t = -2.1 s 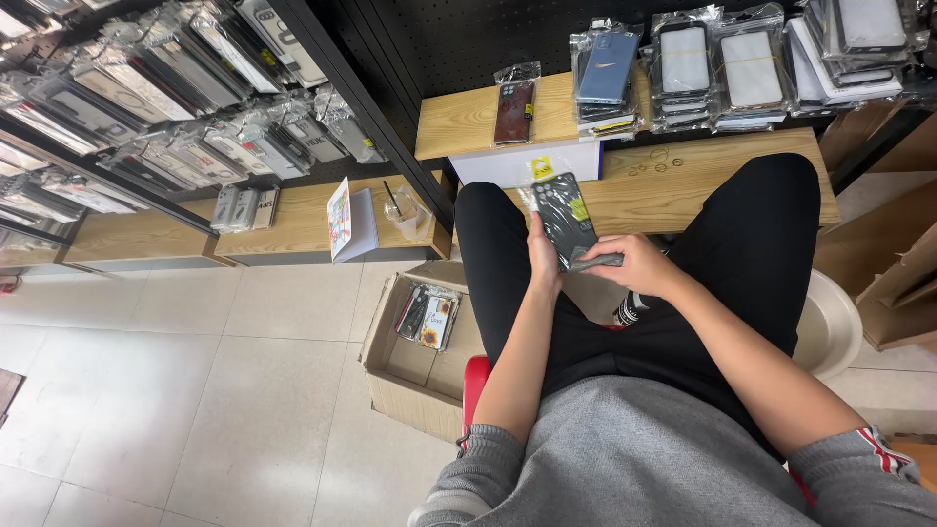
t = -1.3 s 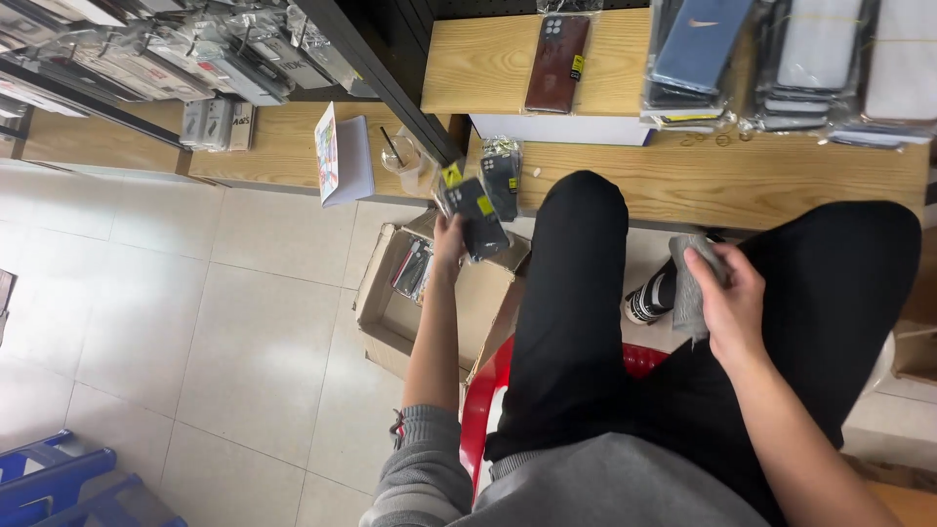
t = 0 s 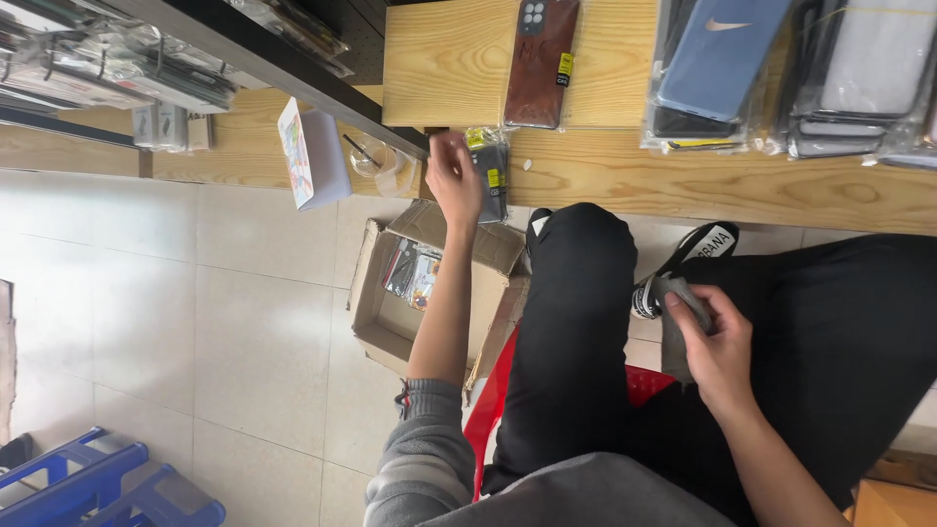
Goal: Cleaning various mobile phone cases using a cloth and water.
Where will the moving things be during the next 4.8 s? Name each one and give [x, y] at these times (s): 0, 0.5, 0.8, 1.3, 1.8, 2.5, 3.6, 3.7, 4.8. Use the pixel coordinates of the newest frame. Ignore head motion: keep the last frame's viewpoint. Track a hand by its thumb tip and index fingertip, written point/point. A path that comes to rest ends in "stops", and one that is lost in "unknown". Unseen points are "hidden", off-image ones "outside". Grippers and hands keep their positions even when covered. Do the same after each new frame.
brown phone case in plastic bag: [540, 60] [530, 75] [523, 108] [601, 264] [604, 264] [612, 269] stops
gray cleaning cloth: [682, 310] [664, 299] [662, 284] [674, 250] [645, 245] [652, 232] [653, 235] [649, 239] [644, 239]
left hand: [456, 150]/[461, 140] [557, 105]/[509, 83] [540, 102]/[524, 110] [608, 261]/[598, 246] [614, 274]/[609, 255] [605, 238]/[641, 255] [617, 235]/[631, 242] [608, 234]/[627, 244] [613, 239]/[621, 244]
right hand: [669, 299]/[675, 296] [649, 288]/[657, 282] [646, 277]/[652, 273] [656, 240]/[664, 239] [622, 248]/[626, 237] [637, 230]/[643, 222] [635, 234]/[639, 225] [629, 238]/[634, 229] [625, 238]/[630, 232]

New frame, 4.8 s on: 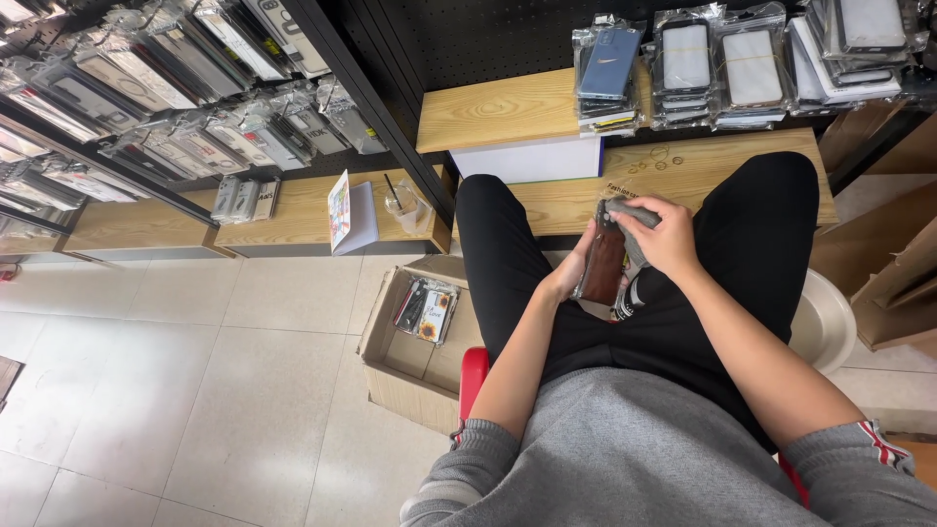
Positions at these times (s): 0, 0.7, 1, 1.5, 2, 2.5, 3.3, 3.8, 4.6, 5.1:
brown phone case in plastic bag: [605, 253] [605, 256] [586, 240] [589, 237] [557, 227] [602, 243] [596, 240] [610, 254] [598, 242] [582, 232]
gray cleaning cloth: [634, 215] [630, 217] [598, 249] [615, 227] [605, 246] [645, 205] [631, 216] [635, 210] [640, 208] [625, 221]
left hand: [602, 211]/[612, 221] [601, 215]/[626, 236] [550, 200]/[573, 210] [573, 199]/[581, 212] [541, 208]/[542, 207] [598, 219]/[596, 212] [600, 207]/[597, 204] [617, 237]/[616, 244] [597, 212]/[602, 210] [572, 208]/[580, 221]
right hand: [615, 215]/[620, 209] [612, 217]/[617, 210] [582, 260]/[581, 253] [600, 231]/[604, 223] [590, 258]/[587, 248] [626, 202]/[633, 197] [611, 217]/[617, 210] [617, 210]/[622, 203] [621, 206]/[628, 202] [603, 227]/[609, 221]

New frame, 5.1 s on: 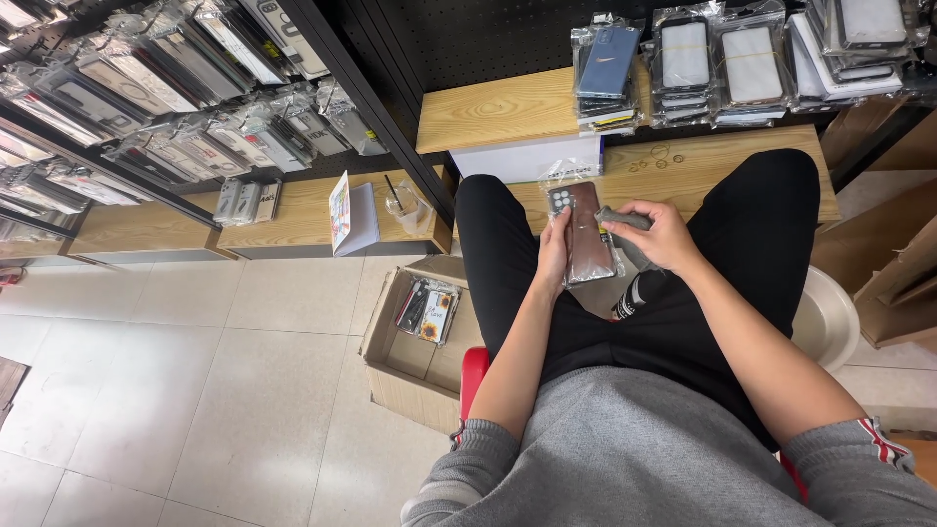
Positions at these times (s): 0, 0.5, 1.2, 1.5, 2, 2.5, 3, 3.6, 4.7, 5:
brown phone case in plastic bag: [583, 231] [566, 229] [599, 241] [594, 243] [599, 246] [593, 240] [585, 232] [577, 228] [575, 223] [588, 229]
gray cleaning cloth: [625, 221] [621, 239] [634, 216] [631, 218] [645, 207] [632, 216] [619, 226] [619, 230] [619, 227] [633, 214]
left hand: [572, 208]/[580, 221] [550, 205]/[552, 206] [580, 195]/[606, 211] [587, 211]/[614, 226] [607, 222]/[616, 247] [601, 215]/[603, 216] [590, 218]/[579, 213] [580, 211]/[564, 206] [579, 206]/[561, 201] [595, 212]/[571, 199]
right hand: [603, 227]/[609, 220] [601, 250]/[603, 244] [618, 218]/[624, 211] [616, 220]/[621, 213] [631, 203]/[635, 194] [612, 213]/[617, 204] [604, 231]/[601, 220] [601, 235]/[601, 224] [605, 224]/[606, 220] [616, 210]/[618, 205]

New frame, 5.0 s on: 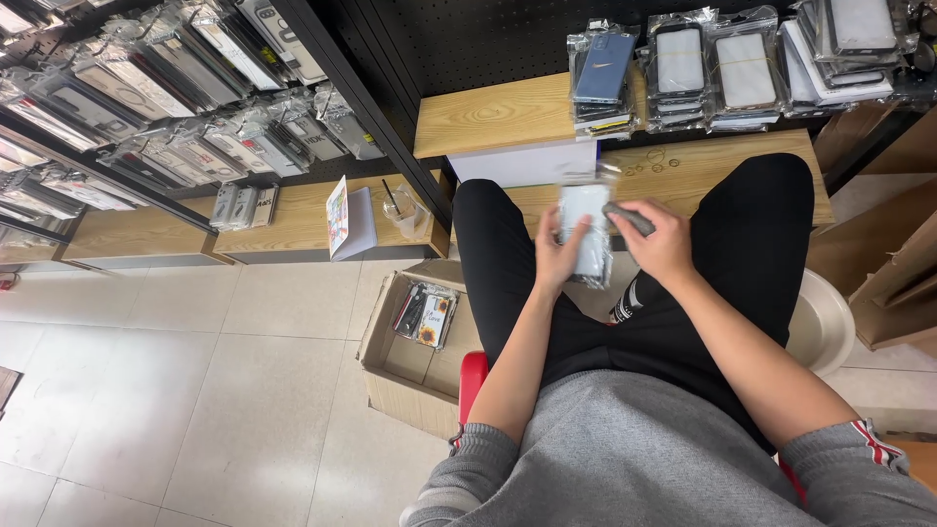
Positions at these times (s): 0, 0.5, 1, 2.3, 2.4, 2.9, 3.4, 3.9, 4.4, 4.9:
brown phone case in plastic bag: [586, 233] [580, 228] [574, 222] [602, 241] [598, 238] [607, 249] [584, 233] [607, 250] [585, 234] [601, 244]
gray cleaning cloth: [631, 218] [618, 228] [611, 238] [621, 230] [607, 240] [631, 220] [596, 252] [629, 221] [604, 242] [629, 223]
left hand: [592, 216]/[569, 203] [579, 216]/[563, 202] [575, 209]/[578, 212] [575, 221]/[589, 228] [570, 224]/[585, 231] [604, 224]/[616, 228] [562, 222]/[584, 225] [609, 224]/[618, 234] [571, 206]/[581, 220] [604, 209]/[607, 224]
right hand: [614, 214]/[616, 209] [604, 230]/[602, 224] [597, 242]/[594, 236] [605, 227]/[596, 220] [594, 237]/[589, 233] [614, 219]/[614, 212] [585, 257]/[582, 249] [616, 219]/[617, 212] [592, 244]/[590, 236] [617, 224]/[616, 215]

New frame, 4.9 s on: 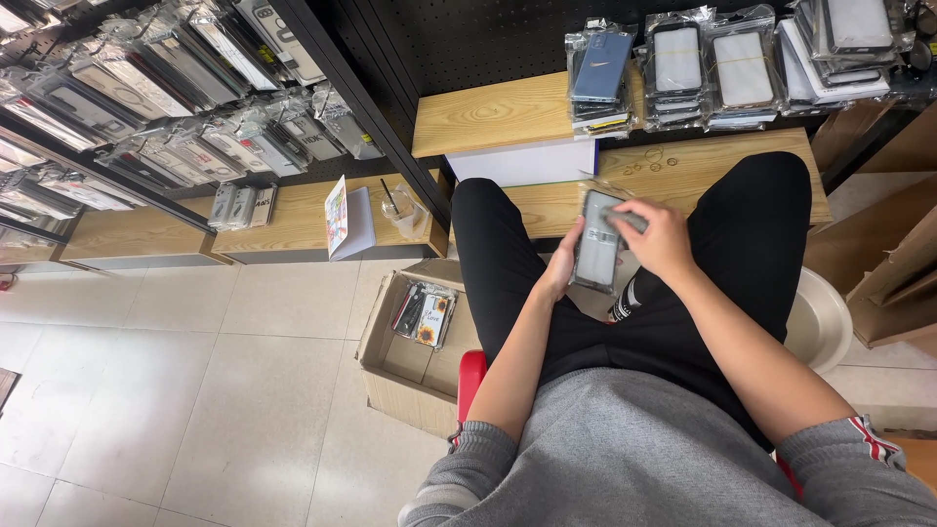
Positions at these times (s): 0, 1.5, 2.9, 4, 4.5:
brown phone case in plastic bag: [599, 240] [602, 238] [586, 229] [617, 234] [582, 223]
left hand: [601, 205]/[605, 221] [606, 209]/[602, 215] [573, 199]/[576, 204] [573, 209]/[603, 205] [578, 208]/[582, 209]
right hand: [615, 221]/[614, 212] [626, 206]/[631, 201] [601, 227]/[600, 220] [622, 202]/[626, 197] [603, 217]/[607, 213]

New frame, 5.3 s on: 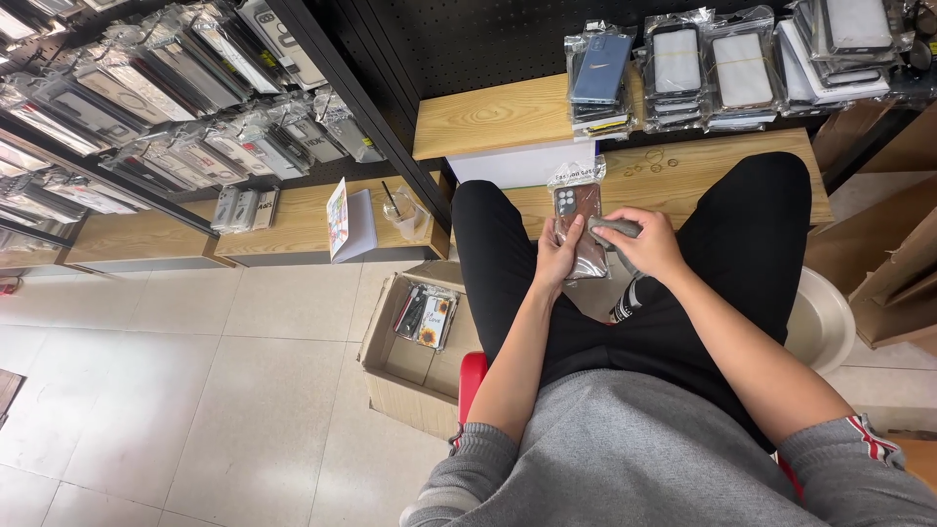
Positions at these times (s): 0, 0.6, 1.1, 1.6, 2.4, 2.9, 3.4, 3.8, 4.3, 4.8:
brown phone case in plastic bag: [581, 230] [611, 246] [611, 246] [600, 230] [571, 223] [599, 235] [589, 232] [603, 246] [569, 225] [578, 223]
gray cleaning cloth: [615, 228] [634, 212] [632, 212] [630, 217] [609, 236] [639, 209] [602, 239] [618, 228] [589, 254] [608, 232]
left hand: [587, 213]/[581, 220] [620, 254]/[620, 223] [615, 258]/[619, 228] [609, 220]/[605, 208] [564, 204]/[551, 201] [597, 215]/[590, 205] [560, 206]/[594, 215] [581, 215]/[619, 236] [551, 199]/[573, 208] [564, 213]/[562, 215]
right hand: [599, 231]/[603, 221] [616, 210]/[622, 204] [615, 208]/[619, 204] [612, 216]/[615, 208] [592, 242]/[590, 233] [623, 206]/[630, 201] [587, 242]/[586, 234] [603, 229]/[604, 222] [577, 258]/[577, 252] [598, 233]/[600, 227]

